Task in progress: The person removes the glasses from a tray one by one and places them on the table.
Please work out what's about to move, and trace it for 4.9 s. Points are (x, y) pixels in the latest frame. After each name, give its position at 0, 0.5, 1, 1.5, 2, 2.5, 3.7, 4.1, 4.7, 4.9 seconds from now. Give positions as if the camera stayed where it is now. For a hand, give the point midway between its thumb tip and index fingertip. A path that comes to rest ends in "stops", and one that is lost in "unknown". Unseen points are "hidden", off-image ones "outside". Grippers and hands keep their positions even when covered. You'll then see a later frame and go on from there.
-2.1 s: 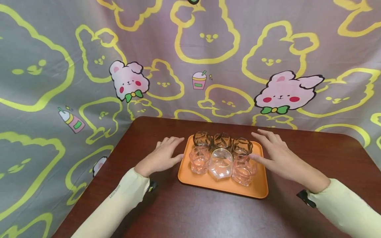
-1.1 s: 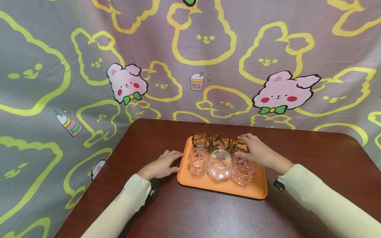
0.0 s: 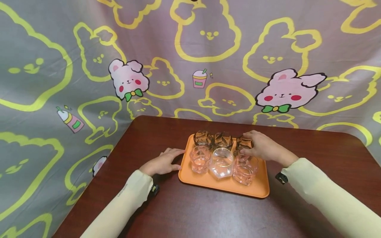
smoky dark faceted glass: (244, 145) (245, 145) (246, 145) (250, 143) (271, 140) (278, 145) stops
right hand: (243, 144) (244, 144) (245, 144) (248, 141) (270, 137) (279, 140) (277, 140) (265, 136) (238, 137) (231, 138)

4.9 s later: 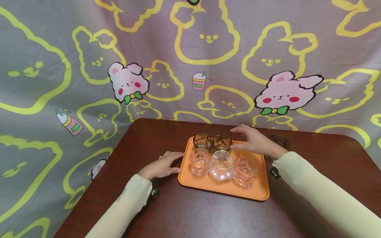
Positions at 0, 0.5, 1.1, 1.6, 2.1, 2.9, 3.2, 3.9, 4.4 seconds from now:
smoky dark faceted glass: (222, 143) (222, 143) (229, 143) (231, 143) (233, 143) (280, 132) (306, 135) (310, 153) (302, 156)
right hand: (230, 139) (221, 142) (229, 142) (231, 143) (233, 141) (283, 128) (309, 131) (311, 149) (304, 152)

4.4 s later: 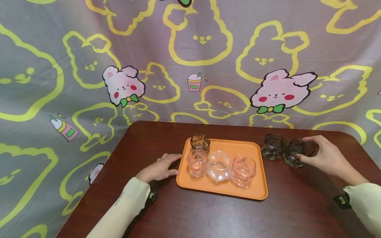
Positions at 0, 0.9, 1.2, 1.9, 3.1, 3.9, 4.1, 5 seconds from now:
right hand: (301, 150) (297, 143) (285, 145) (247, 141) (211, 136) (199, 141) (199, 141) (206, 141)

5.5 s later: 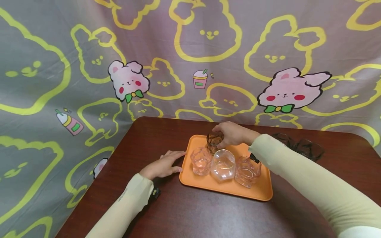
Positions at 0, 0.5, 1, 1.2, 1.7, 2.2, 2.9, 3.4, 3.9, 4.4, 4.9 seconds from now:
smoky dark faceted glass: (215, 141) (223, 132) (251, 133) (265, 139) (287, 162) (289, 172) (287, 173) (287, 170) stops
right hand: (215, 139) (223, 130) (251, 128) (265, 134) (290, 157) (292, 170) (289, 169) (291, 166) (289, 165) (264, 169) (249, 172)

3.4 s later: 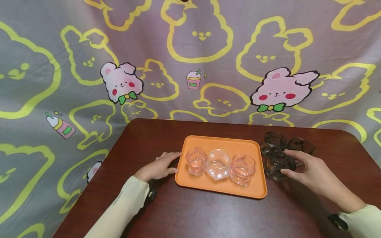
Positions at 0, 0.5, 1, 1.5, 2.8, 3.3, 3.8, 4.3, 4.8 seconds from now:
pink faceted glass: (242, 169) (242, 169) (242, 169) (242, 170) (254, 170) (274, 178) (303, 195) (313, 191) (310, 180)
right hand: (284, 162) (282, 161) (258, 166) (244, 170) (255, 168) (274, 177) (302, 193) (314, 189) (313, 178)

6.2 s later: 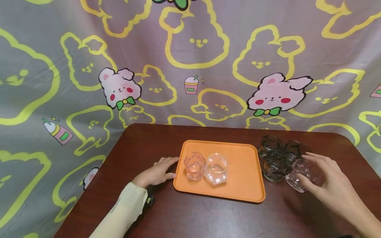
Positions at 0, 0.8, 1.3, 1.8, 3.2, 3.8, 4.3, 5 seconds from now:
clear angular glass: (215, 169) (215, 169) (215, 169) (216, 170) (216, 170) (230, 165) (261, 180) (291, 200)
right hand: (300, 167) (251, 166) (221, 165) (213, 163) (213, 165) (228, 160) (258, 175) (290, 198)

